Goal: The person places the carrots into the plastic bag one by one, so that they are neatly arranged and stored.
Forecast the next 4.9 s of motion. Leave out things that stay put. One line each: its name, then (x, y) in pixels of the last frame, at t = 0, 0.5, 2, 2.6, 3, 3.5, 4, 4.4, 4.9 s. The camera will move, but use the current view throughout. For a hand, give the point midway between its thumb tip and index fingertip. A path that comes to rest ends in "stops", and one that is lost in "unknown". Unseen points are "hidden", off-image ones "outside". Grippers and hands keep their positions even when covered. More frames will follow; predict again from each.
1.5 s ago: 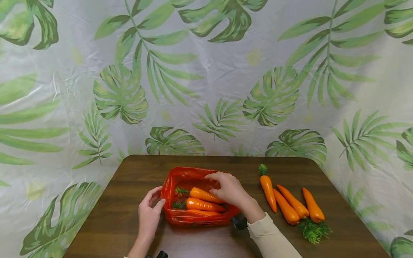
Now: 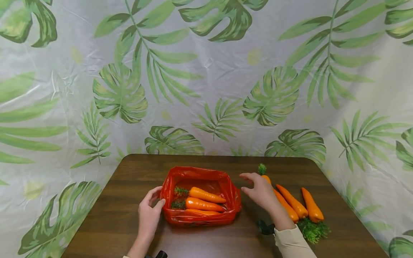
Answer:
orange carrot with green top: (267, 180) (267, 180) (262, 191) (259, 191) (260, 189) (261, 187) (261, 185) (260, 182) (254, 173)
right hand: (243, 181) (254, 181) (261, 183) (259, 185) (258, 184) (259, 181) (259, 179) (257, 177) (249, 170)

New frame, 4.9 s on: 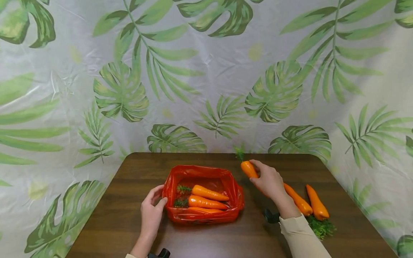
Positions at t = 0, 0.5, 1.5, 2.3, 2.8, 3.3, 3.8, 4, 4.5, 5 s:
orange carrot with green top: (254, 175) (245, 171) (231, 165) (216, 163) (207, 168) (204, 177) (204, 181) stops
right hand: (252, 169) (244, 166) (230, 163) (216, 162) (208, 166) (205, 174) (205, 178) stops

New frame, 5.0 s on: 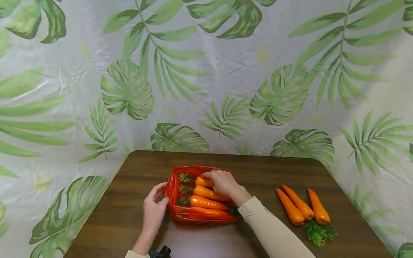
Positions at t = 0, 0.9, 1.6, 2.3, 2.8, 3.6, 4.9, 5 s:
right hand: (209, 179) (216, 174) (230, 175) (249, 180) (261, 185) (275, 193) (280, 203) (280, 204)

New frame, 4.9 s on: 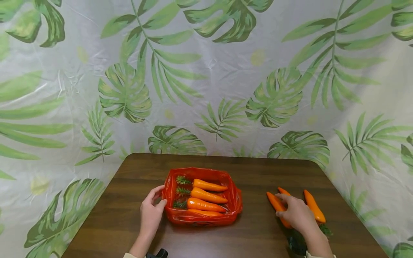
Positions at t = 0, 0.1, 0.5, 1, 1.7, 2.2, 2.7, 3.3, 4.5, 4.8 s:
orange carrot with green top: (279, 209) (278, 209) (277, 209) (275, 206) (268, 195) (263, 192) (254, 186) (244, 181) (220, 174) (213, 172)
right hand: (276, 204) (276, 205) (276, 209) (276, 206) (271, 198) (266, 195) (258, 189) (249, 185) (227, 178) (219, 175)

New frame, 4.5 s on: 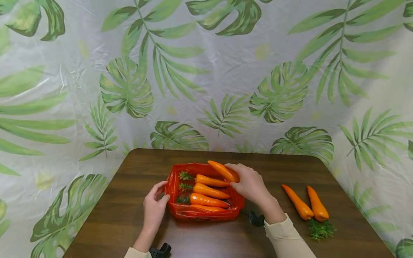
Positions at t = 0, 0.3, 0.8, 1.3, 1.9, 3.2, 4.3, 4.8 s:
orange carrot with green top: (223, 171) (216, 168) (207, 165) (204, 172) (198, 177) (204, 180) stops
right hand: (230, 174) (222, 171) (212, 169) (210, 174) (204, 178) (212, 174) (244, 177) (256, 182)

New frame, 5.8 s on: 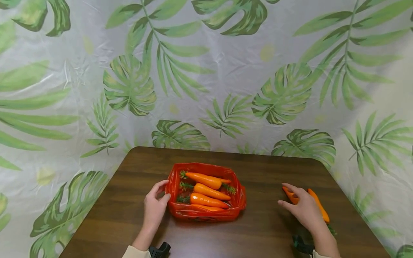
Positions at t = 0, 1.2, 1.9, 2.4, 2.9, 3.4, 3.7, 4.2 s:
orange carrot with green top: (292, 197) (290, 204) (287, 202) (283, 197) (276, 193) (269, 184) (268, 181) (266, 176)
right hand: (281, 191) (288, 201) (287, 202) (283, 197) (277, 192) (271, 183) (269, 181) (267, 176)

